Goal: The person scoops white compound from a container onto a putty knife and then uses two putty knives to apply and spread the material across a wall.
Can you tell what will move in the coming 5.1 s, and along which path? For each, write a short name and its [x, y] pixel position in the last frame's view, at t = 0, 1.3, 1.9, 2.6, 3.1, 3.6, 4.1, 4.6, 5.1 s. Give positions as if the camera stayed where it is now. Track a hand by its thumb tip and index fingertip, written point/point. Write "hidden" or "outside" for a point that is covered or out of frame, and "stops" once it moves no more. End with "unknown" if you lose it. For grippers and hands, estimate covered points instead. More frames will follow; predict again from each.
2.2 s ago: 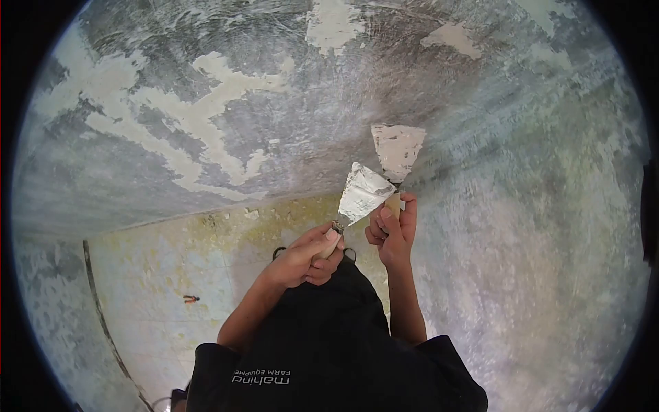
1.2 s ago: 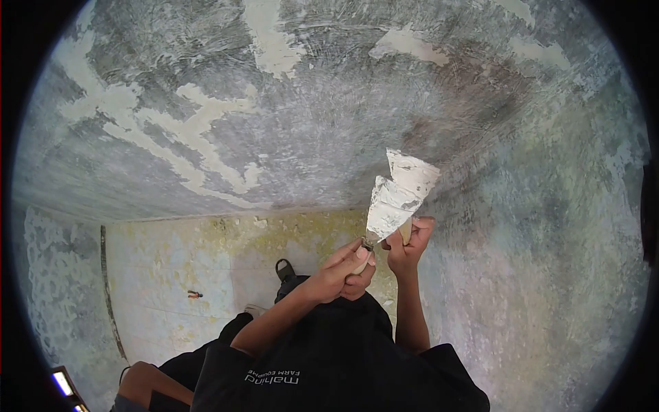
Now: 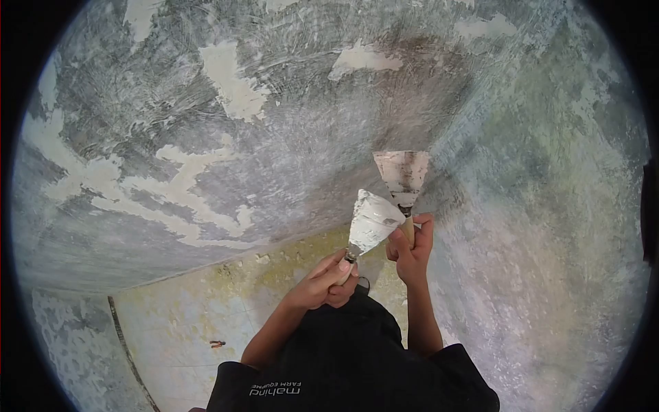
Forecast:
putty knife coated in white compound: [362, 236] [350, 196] [376, 227] [334, 227] [340, 228] [361, 233] [371, 237] [374, 226] [319, 205]
putty knife with patchy, stained blade: [406, 196] [385, 221] [394, 184] [394, 182] [396, 183] [401, 188] [411, 195] [418, 205] [410, 221]
left hand: [345, 261]/[355, 272] [337, 229]/[356, 241] [356, 253]/[367, 270] [316, 251]/[332, 267] [325, 255]/[338, 269] [343, 257]/[353, 273] [355, 260]/[366, 277] [358, 255]/[371, 268] [309, 232]/[325, 244]
right hand: [395, 230]/[409, 222] [380, 241]/[396, 242] [380, 239]/[401, 235] [400, 222]/[409, 206] [409, 215]/[401, 205] [405, 227]/[396, 221] [398, 238]/[400, 230] [390, 258]/[397, 248] [430, 250]/[411, 249]

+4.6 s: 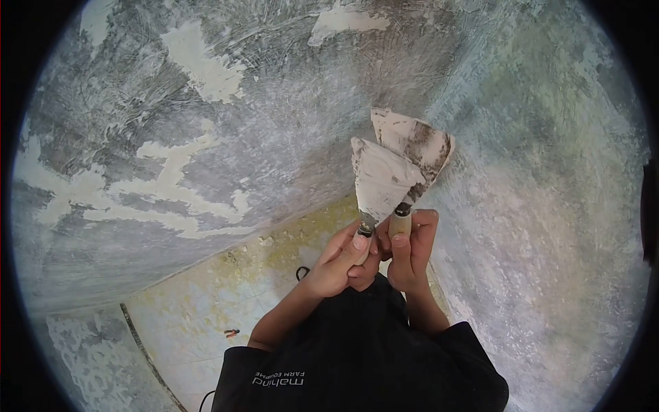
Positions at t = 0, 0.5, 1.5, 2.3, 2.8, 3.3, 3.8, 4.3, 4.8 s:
putty knife coated in white compound: [375, 200] [310, 182] [311, 200] [329, 213] [288, 217] [222, 266] [113, 285] [88, 288] [69, 283]
putty knife with patchy, stained blade: [422, 173] [414, 191] [421, 198] [405, 194] [348, 196] [255, 236] [113, 257] [90, 228] [70, 227]
left hand: [359, 234]/[376, 248] [301, 214]/[322, 225] [304, 231]/[311, 226] [314, 242]/[323, 252] [285, 248]/[296, 265] [228, 287]/[243, 310] [125, 297]/[134, 297] [96, 295]/[104, 294] [75, 289]/[80, 287]
right hand: [396, 235]/[402, 222] [439, 223]/[418, 222] [454, 221]/[433, 230] [443, 213]/[419, 229] [393, 216]/[403, 235] [290, 242]/[313, 260] [126, 261]/[142, 279] [96, 228]/[106, 236] [73, 229]/[81, 235]

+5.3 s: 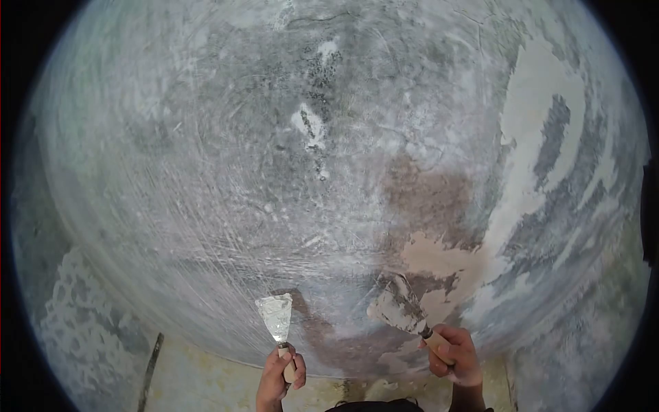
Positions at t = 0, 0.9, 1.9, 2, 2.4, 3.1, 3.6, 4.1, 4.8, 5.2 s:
putty knife coated in white compound: [280, 333] [279, 373] [298, 361] [295, 357] [292, 340] [281, 324] [273, 327] [272, 330] [270, 324] [274, 325]
putty knife with patchy, stained blade: [415, 322] [388, 342] [458, 285] [464, 275] [470, 247] [371, 269] [368, 292] [375, 293] [379, 281] [407, 204]
left hand: [287, 351]/[294, 357] [291, 386]/[299, 395] [287, 375]/[299, 386] [282, 371]/[295, 381] [283, 359]/[293, 368] [270, 345]/[285, 358] [263, 349]/[279, 363] [260, 353]/[275, 365] [258, 346]/[274, 358] [264, 345]/[278, 357]
right hand: [442, 345]/[426, 345] [416, 352]/[404, 354] [492, 319]/[469, 311] [497, 312]/[473, 303] [504, 286]/[480, 277] [419, 301]/[397, 291] [399, 320]/[395, 307] [406, 326]/[402, 306] [418, 312]/[403, 298] [443, 253]/[431, 233]

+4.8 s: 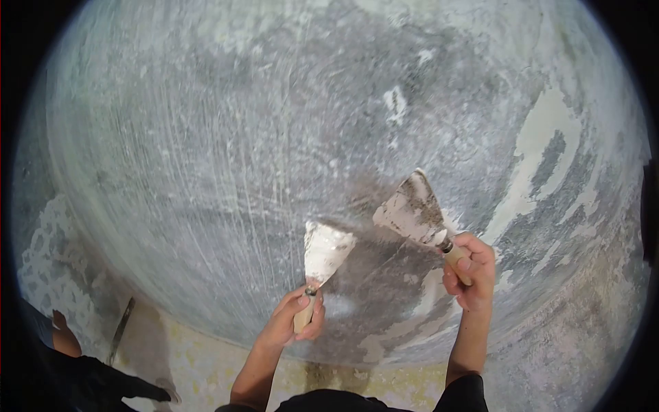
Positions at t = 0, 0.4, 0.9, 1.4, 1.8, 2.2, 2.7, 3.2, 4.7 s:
putty knife coated in white compound: [318, 273] [321, 275] [323, 293] [318, 293] [313, 292] [304, 292] [303, 293] [310, 294] [330, 302]
putty knife with patchy, stained blade: [432, 232] [465, 175] [480, 90] [448, 86] [413, 81] [449, 81] [385, 77] [413, 77] [447, 79]
left hand: [305, 295]/[316, 308] [308, 295]/[319, 309] [313, 311]/[322, 323] [308, 310]/[317, 322] [303, 309]/[312, 322] [294, 309]/[303, 321] [293, 312]/[302, 323] [299, 313]/[308, 324] [319, 318]/[327, 330]
right hand: [464, 254]/[447, 248] [486, 210]/[475, 199] [488, 126]/[494, 111] [455, 125]/[462, 108] [423, 120]/[429, 104] [445, 120]/[457, 105] [394, 114]/[401, 100] [404, 115]/[418, 101] [431, 106]/[441, 99]

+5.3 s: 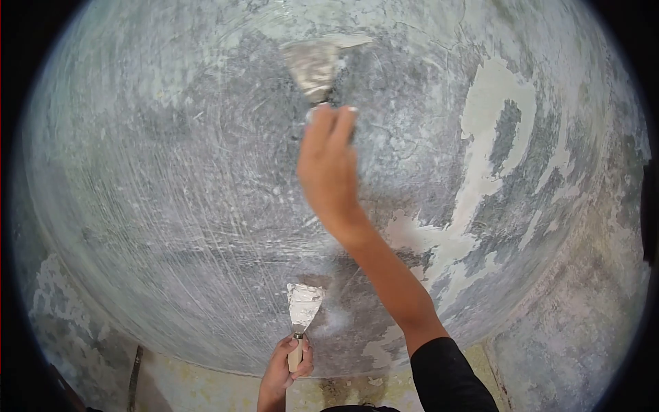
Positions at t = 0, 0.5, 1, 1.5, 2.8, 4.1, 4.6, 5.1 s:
putty knife coated in white compound: [300, 322] [300, 321] [312, 318] [294, 323] [264, 337] [285, 337] stops
putty knife with patchy, stained blade: [317, 91] [304, 98] [297, 105] [437, 62] [313, 78] [325, 100] [304, 88] [347, 100]
left hand: [294, 340]/[305, 349] [293, 339]/[304, 348] [302, 335]/[314, 345] [287, 339]/[299, 347] [251, 345]/[251, 360] [272, 347]/[278, 360] stops
right hand: [321, 129]/[328, 116] [307, 134]/[315, 121] [311, 141]/[316, 127] [433, 96]/[446, 81] [308, 115]/[317, 113] [326, 129]/[335, 122] [306, 123]/[316, 118] [348, 130]/[358, 127]

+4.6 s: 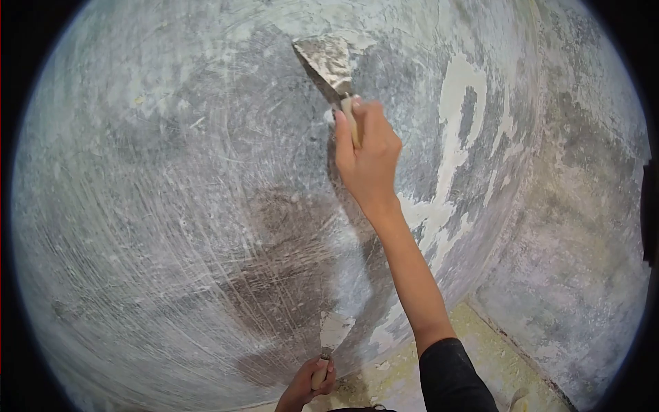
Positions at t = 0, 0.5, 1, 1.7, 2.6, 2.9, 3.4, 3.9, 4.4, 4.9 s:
putty knife coated in white compound: [328, 345] [327, 345] [325, 341] [327, 344] [294, 320] [305, 316] [308, 313] [315, 313] [319, 312] [323, 317]
putty knife with patchy, stained blade: [341, 87] [370, 99] [386, 89] [362, 99] [366, 275] [378, 276] [379, 282] [387, 272] [392, 270] [393, 273]
left hand: [321, 361]/[330, 369] [320, 360]/[328, 369] [318, 358]/[327, 367] [320, 360]/[329, 368] [285, 348]/[301, 358] [295, 343]/[307, 353] [301, 339]/[310, 348] [301, 340]/[316, 348] [308, 338]/[322, 347] [313, 340]/[326, 350]
right hand: [345, 120]/[354, 116] [374, 126]/[382, 123] [385, 115]/[394, 112] [363, 122]/[373, 120] [399, 288]/[385, 285] [411, 285]/[397, 284] [414, 285]/[404, 287] [421, 280]/[409, 284] [423, 277]/[414, 283] [423, 276]/[417, 283]

